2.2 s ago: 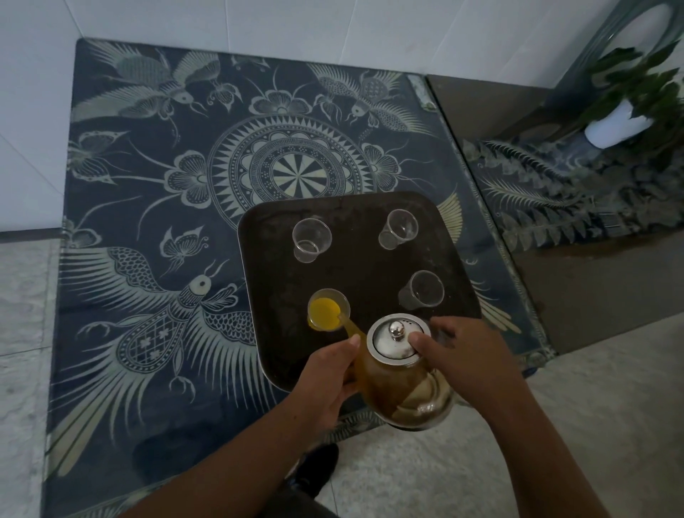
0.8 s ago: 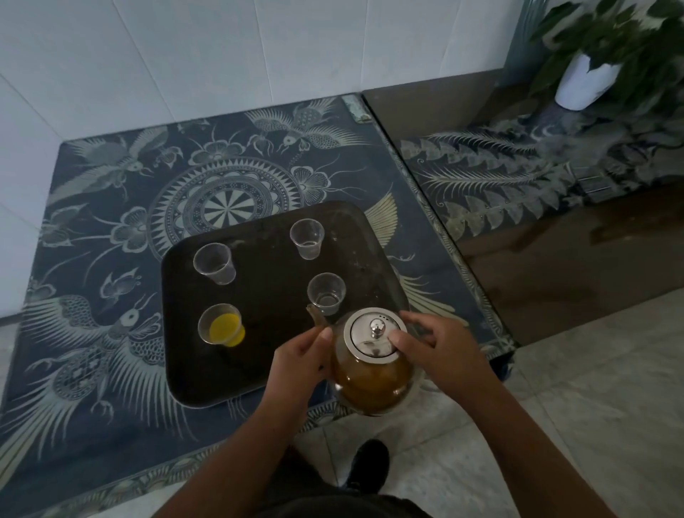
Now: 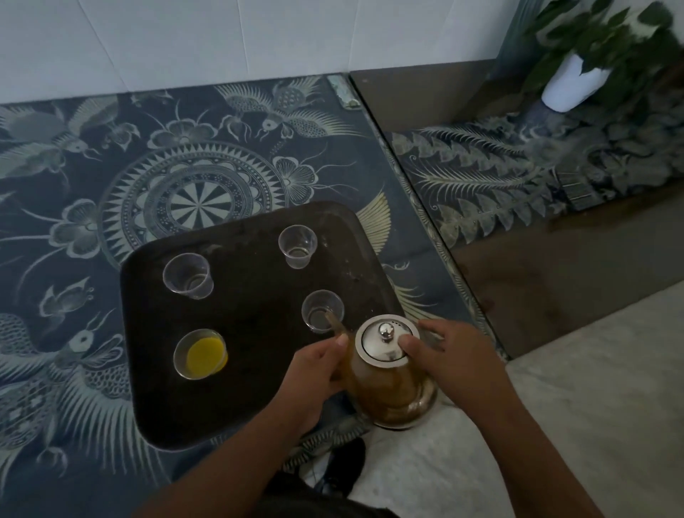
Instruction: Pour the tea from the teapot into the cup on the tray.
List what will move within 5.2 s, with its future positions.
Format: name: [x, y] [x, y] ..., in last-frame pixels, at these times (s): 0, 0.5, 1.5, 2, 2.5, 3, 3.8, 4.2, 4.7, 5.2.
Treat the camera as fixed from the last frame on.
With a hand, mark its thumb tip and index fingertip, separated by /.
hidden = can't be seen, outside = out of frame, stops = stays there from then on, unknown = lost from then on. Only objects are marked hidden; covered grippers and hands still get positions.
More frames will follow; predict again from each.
glass teapot with metal lid: [390, 374] [397, 369] [396, 362] [396, 360] [395, 358] [395, 358] [398, 359] [395, 362] [397, 361] [421, 344]
left hand: [344, 338]/[361, 347] [351, 334]/[369, 348] [350, 334]/[375, 340] [352, 334]/[378, 337] [352, 331]/[376, 334] [353, 333]/[378, 337] [358, 336]/[381, 336] [356, 335]/[380, 337] [352, 336]/[374, 341] [365, 325]/[386, 331]
right hand: [399, 334]/[409, 329] [400, 321]/[409, 323] [383, 307]/[408, 297] [379, 306]/[399, 309] [375, 301]/[406, 299] [371, 301]/[404, 298] [372, 300]/[405, 302] [372, 302]/[405, 315] [383, 311]/[404, 314] [421, 300]/[424, 291]

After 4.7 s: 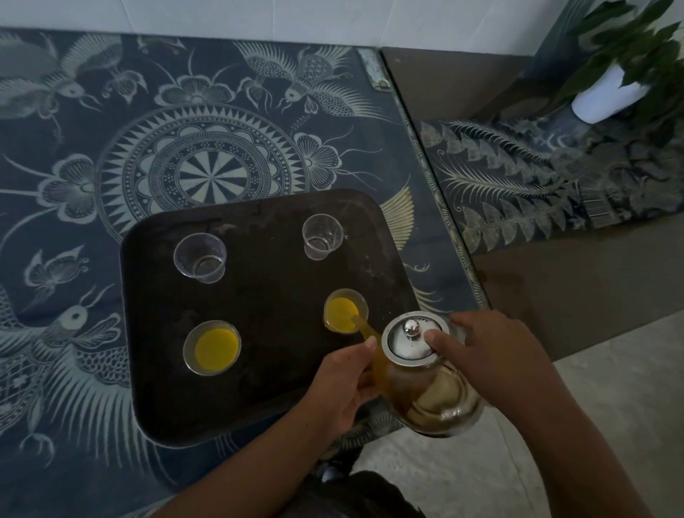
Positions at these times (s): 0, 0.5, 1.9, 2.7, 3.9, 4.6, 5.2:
glass teapot with metal lid: [426, 377] [453, 361] [422, 250] [417, 253] stops
left hand: [375, 342]/[397, 349] [393, 333]/[412, 340] [368, 229]/[388, 237] [362, 239]/[386, 247] [361, 241]/[387, 246] stops
right hand: [424, 326]/[440, 328] [466, 318]/[461, 305] [426, 201]/[433, 193] [405, 200]/[421, 185] [390, 193]/[414, 192] [388, 189]/[419, 194] [383, 190]/[413, 197]

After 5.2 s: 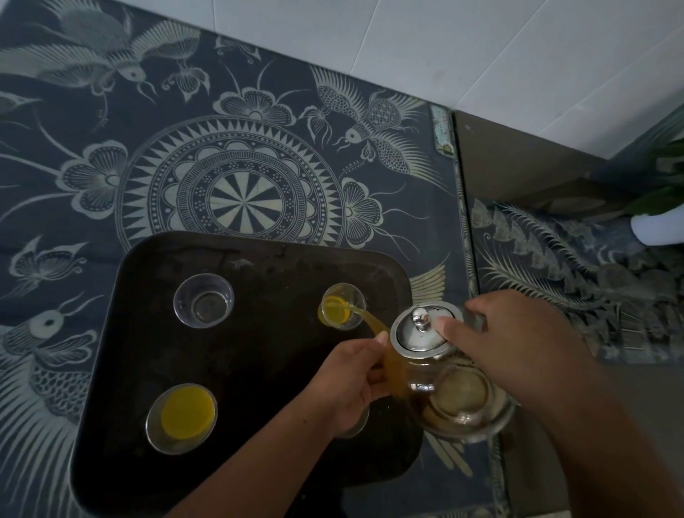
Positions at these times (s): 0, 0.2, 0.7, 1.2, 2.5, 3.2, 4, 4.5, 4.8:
glass teapot with metal lid: [445, 375] [443, 374] [443, 373] [451, 377] [438, 378] [306, 386] [290, 386] [289, 381] [290, 375]
left hand: [386, 338]/[413, 348] [384, 336]/[410, 346] [387, 340]/[412, 347] [390, 344]/[416, 351] [369, 327]/[384, 343] [246, 320]/[271, 334] [245, 336]/[265, 352] [245, 334]/[273, 343] [245, 336]/[275, 340]
right hand: [432, 308]/[461, 319] [429, 307]/[460, 324] [430, 304]/[461, 317] [436, 311]/[469, 326] [483, 352]/[468, 305] [319, 355]/[348, 307] [273, 331]/[315, 303] [263, 318]/[303, 330] [257, 306]/[309, 317]

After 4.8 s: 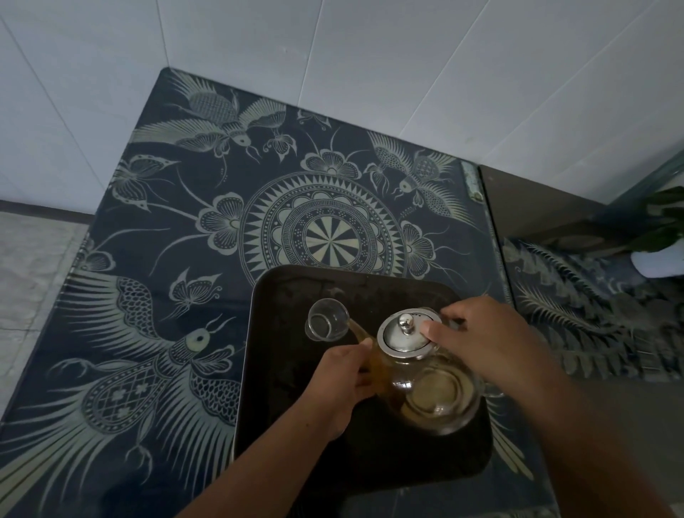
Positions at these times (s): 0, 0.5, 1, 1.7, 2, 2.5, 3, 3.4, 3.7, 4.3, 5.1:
glass teapot with metal lid: [423, 373] [420, 366] [422, 363] [424, 356] [426, 357] [432, 353] [432, 350] [432, 347] [431, 346] [434, 375] [394, 400]
left hand: [370, 347]/[392, 350] [366, 344]/[384, 344] [368, 342]/[387, 345] [365, 338]/[386, 341] [366, 338]/[389, 344] [370, 335]/[393, 343] [371, 335]/[395, 342] [369, 336]/[393, 341] [369, 334]/[393, 340] [375, 345]/[392, 354] [335, 373]/[352, 388]
right hand: [416, 318]/[438, 328] [403, 308]/[427, 315] [399, 305]/[437, 325] [392, 299]/[423, 305] [394, 300]/[424, 305] [394, 295]/[427, 299] [391, 293]/[434, 292] [386, 291]/[429, 290] [386, 289]/[428, 286] [421, 316]/[456, 338] [444, 386]/[431, 334]

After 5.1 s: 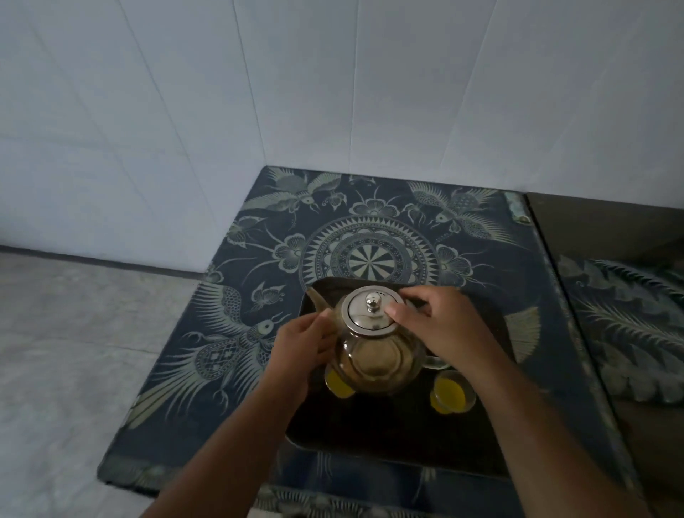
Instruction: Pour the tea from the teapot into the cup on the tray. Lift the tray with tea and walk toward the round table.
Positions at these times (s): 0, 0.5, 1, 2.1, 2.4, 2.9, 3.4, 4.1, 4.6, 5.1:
glass teapot with metal lid: [376, 342] [267, 343] [232, 344] [209, 350] stops
left hand: [329, 315]/[342, 328] [226, 315]/[239, 319] [215, 312]/[222, 312] [202, 314]/[212, 313] [194, 317]/[203, 309] [231, 332]/[236, 318] [337, 361]/[329, 351] [351, 338]/[347, 332] [306, 333]/[301, 338] [300, 334]/[294, 341]
right hand: [385, 303]/[396, 285] [272, 308]/[294, 290] [231, 329]/[264, 316] [199, 347]/[234, 334] [206, 346]/[234, 334] [265, 345]/[280, 332] [403, 356]/[412, 330] [443, 363]/[449, 343] [484, 350]/[487, 341] [505, 365]/[514, 363]

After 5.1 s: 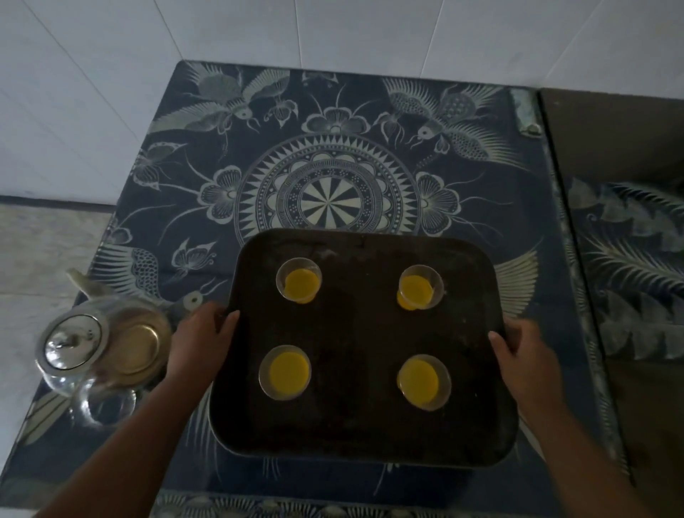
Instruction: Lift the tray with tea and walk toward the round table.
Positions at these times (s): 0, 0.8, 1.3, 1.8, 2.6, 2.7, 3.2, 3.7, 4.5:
dark serving tray with four plastic cups: [363, 342] [364, 338] [369, 339] [392, 343] [434, 425] [453, 454] outside outside hidden
left hand: [236, 312]/[231, 318] [234, 306]/[226, 324] [231, 301]/[224, 320] [222, 280]/[212, 306] [282, 276]/[268, 299] [307, 285]/[288, 310] [491, 417]/[463, 436] outside unknown
right hand: [492, 332]/[503, 329] [494, 322]/[501, 342] [508, 321]/[518, 346] [564, 312]/[578, 345] outside outside outside unknown

